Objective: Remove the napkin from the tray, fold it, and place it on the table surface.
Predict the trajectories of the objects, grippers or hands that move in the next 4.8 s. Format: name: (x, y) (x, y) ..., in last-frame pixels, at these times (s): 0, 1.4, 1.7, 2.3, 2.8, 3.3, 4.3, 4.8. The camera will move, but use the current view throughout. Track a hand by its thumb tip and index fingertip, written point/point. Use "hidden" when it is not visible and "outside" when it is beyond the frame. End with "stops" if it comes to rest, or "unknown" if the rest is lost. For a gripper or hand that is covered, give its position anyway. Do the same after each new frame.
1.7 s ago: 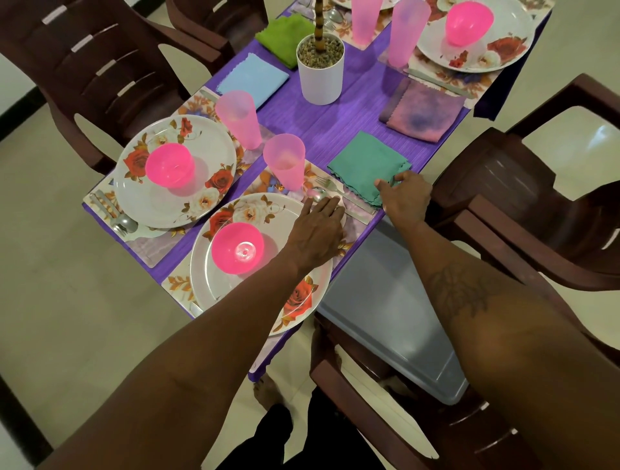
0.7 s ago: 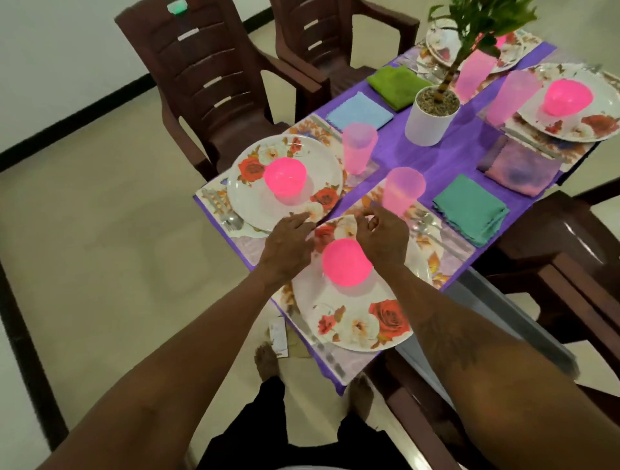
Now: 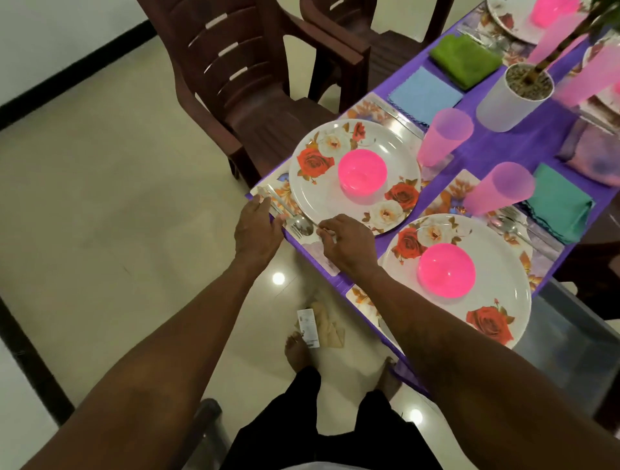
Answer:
steel spoon: (295, 220) (295, 220) (295, 220) (295, 220) (295, 220) (285, 204) (284, 200) (296, 211)
left hand: (280, 217)/(266, 201) (309, 167)/(296, 162) (308, 168)/(294, 159) (306, 161)/(295, 152) (275, 185)/(270, 182) (285, 213)/(271, 200) (286, 212)/(269, 201) (279, 209)/(268, 198)
right hand: (321, 228)/(321, 225) (386, 220)/(392, 209) (387, 216)/(394, 206) (383, 212)/(386, 204) (323, 210)/(326, 208) (302, 216)/(305, 213) (298, 213)/(303, 213) (331, 213)/(328, 213)

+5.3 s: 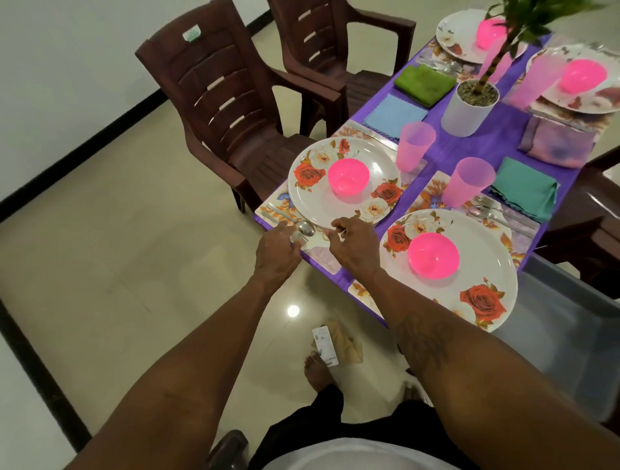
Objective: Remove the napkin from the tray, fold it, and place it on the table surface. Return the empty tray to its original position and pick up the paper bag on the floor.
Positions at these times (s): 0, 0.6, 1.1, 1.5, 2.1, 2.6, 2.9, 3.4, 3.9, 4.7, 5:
steel fork: (294, 238) (286, 227) (286, 227) (286, 227) (286, 227) (286, 227) (286, 227) (286, 227) (286, 227) hidden hidden
grey plastic tray: (562, 334) (562, 334) (562, 334) (562, 334) (562, 334) (547, 314) (548, 317) (609, 342) outside outside outside
left hand: (301, 242)/(290, 229) (388, 287)/(373, 272) (488, 331)/(469, 312) (550, 354)/(533, 342) (562, 335)/(535, 336) (531, 351)/(517, 352) (536, 359)/(525, 362) (592, 389)/(575, 379) outside outside outside
right hand: (329, 230)/(334, 224) (416, 285)/(415, 269) (513, 331)/(510, 316) (578, 346)/(575, 334) outside (615, 385)/(612, 383) (606, 386)/(603, 386) outside outside outside outside

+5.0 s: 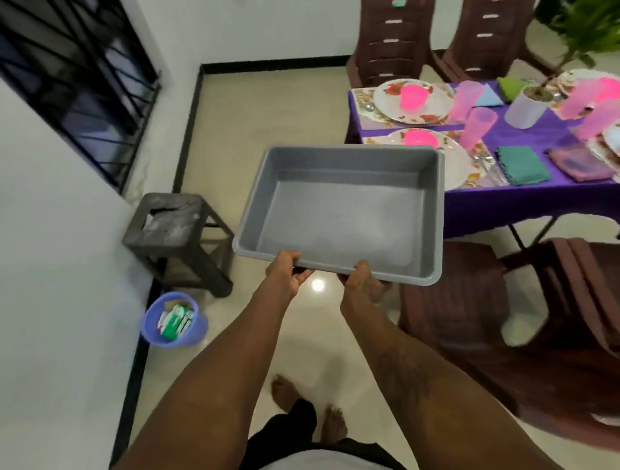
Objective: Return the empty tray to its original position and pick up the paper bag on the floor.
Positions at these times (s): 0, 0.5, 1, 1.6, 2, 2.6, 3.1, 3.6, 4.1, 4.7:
grey plastic tray: (344, 211) (228, 193) (178, 196) (161, 223) (162, 227) (151, 219) stops
brown paper bag with white card: (327, 247) (327, 247) (327, 247) (327, 247) (327, 247) (327, 247) (327, 247) (325, 246) (328, 252) (308, 215)
left hand: (304, 259)/(300, 256) (210, 243)/(205, 246) (184, 217)/(179, 219) (177, 219)/(176, 221) (182, 219)/(187, 220) (193, 213)/(202, 216) (268, 208)/(269, 212) (313, 233)/(307, 237) (322, 241)/(318, 246) (297, 194)/(294, 196)
right hand: (356, 261)/(365, 268) (246, 214)/(264, 223) (202, 189)/(209, 193) (188, 199)/(195, 201) (190, 204)/(196, 201) (198, 202)/(208, 204) (278, 208)/(280, 213) (325, 241)/(329, 245) (329, 241)/(335, 243) (307, 193)/(314, 197)

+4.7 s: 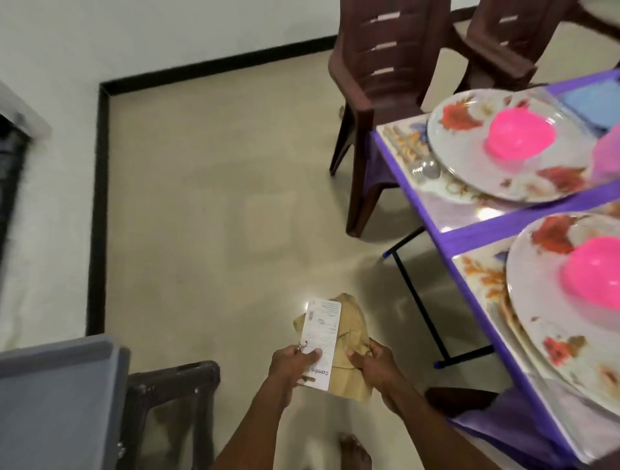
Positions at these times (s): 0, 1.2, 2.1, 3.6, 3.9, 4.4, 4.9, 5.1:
brown paper bag with white card: (332, 346) (277, 194) (236, 42) outside (339, 31) (355, 90) (351, 105) (350, 101)
crumpled patterned paper ball: (353, 109) (353, 109) (353, 109) (353, 109) (353, 109) (344, 113) (335, 117) (334, 114)
left hand: (320, 357)/(312, 357) (254, 182)/(253, 186) (215, 15)/(215, 23) outside (338, 13)/(334, 15) (353, 79)/(350, 80) (347, 95)/(349, 98) (345, 92)/(346, 95)
right hand: (341, 353)/(349, 343) (286, 176)/(293, 178) (238, 16)/(243, 18) outside (341, 19)/(340, 27) (356, 82)/(355, 87) (352, 95)/(354, 106) (352, 92)/(357, 101)

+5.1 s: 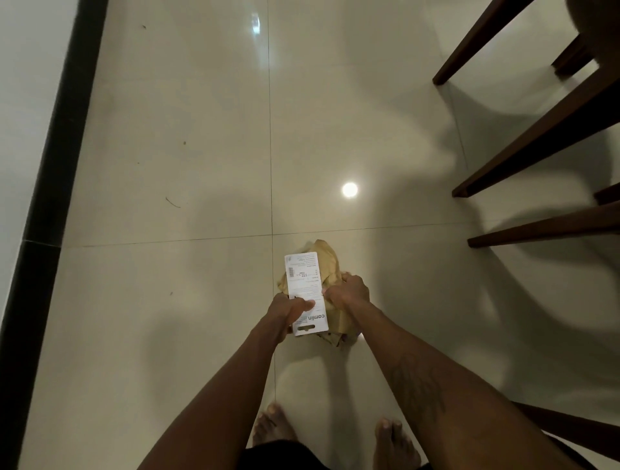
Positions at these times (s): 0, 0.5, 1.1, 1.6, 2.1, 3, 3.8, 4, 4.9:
brown paper bag with white card: (314, 290) (329, 306) (405, 379) hidden hidden hidden hidden hidden hidden
left hand: (311, 306)/(307, 301) (320, 310)/(313, 312) (373, 432)/(330, 366) unknown
right hand: (323, 289)/(336, 279) (338, 314)/(352, 303) (467, 451)/(483, 389) unknown

